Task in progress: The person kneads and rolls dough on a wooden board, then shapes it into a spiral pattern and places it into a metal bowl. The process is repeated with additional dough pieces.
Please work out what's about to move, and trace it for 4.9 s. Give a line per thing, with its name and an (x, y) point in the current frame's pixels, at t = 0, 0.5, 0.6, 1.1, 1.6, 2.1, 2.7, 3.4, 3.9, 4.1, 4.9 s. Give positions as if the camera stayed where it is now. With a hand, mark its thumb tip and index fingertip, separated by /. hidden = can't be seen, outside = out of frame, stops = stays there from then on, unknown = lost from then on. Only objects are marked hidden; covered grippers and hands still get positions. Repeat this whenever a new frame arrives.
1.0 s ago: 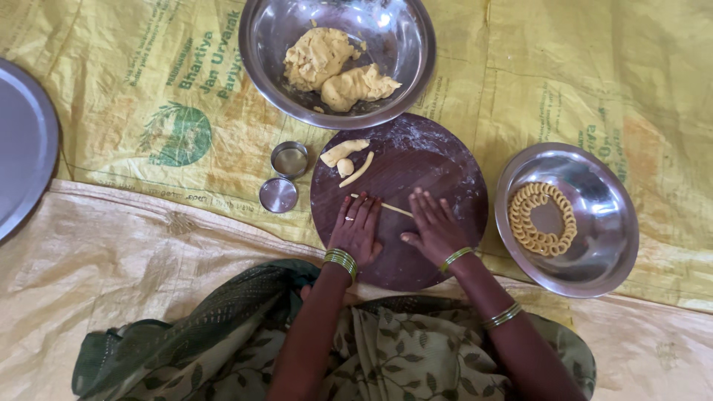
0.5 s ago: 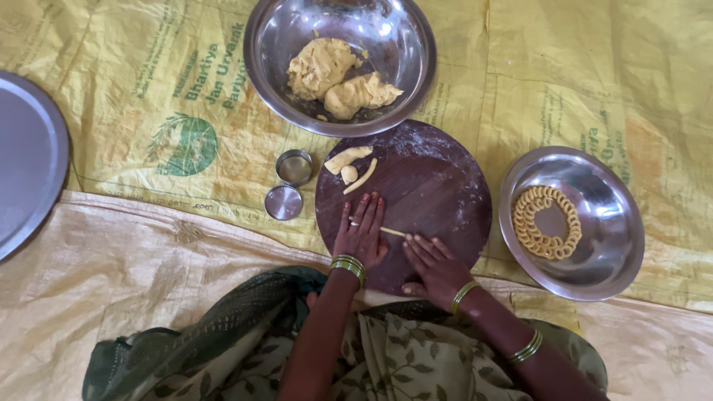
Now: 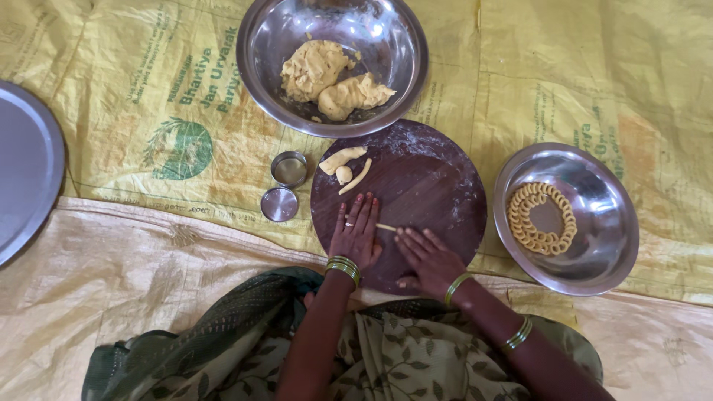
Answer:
thin yellow dough rope: (388, 228) (398, 209) (397, 210) (396, 208) (401, 207) (396, 225) (389, 223) (401, 227) (409, 222) (410, 227) (401, 230)
left hand: (375, 242)/(372, 199) (376, 244)/(372, 199) (376, 244)/(373, 200) (376, 244)/(372, 199) (376, 244)/(372, 199) (376, 247)/(371, 202) (362, 236)/(346, 191) (402, 271)/(399, 229) (422, 241)/(410, 201) (419, 263)/(409, 219) (390, 262)/(378, 220)
right hand: (397, 279)/(399, 234) (416, 239)/(427, 199) (410, 253)/(417, 212) (410, 252)/(418, 210) (426, 239)/(440, 200) (410, 290)/(417, 242) (420, 285)/(427, 238) (448, 282)/(459, 234) (448, 289)/(456, 245) stops

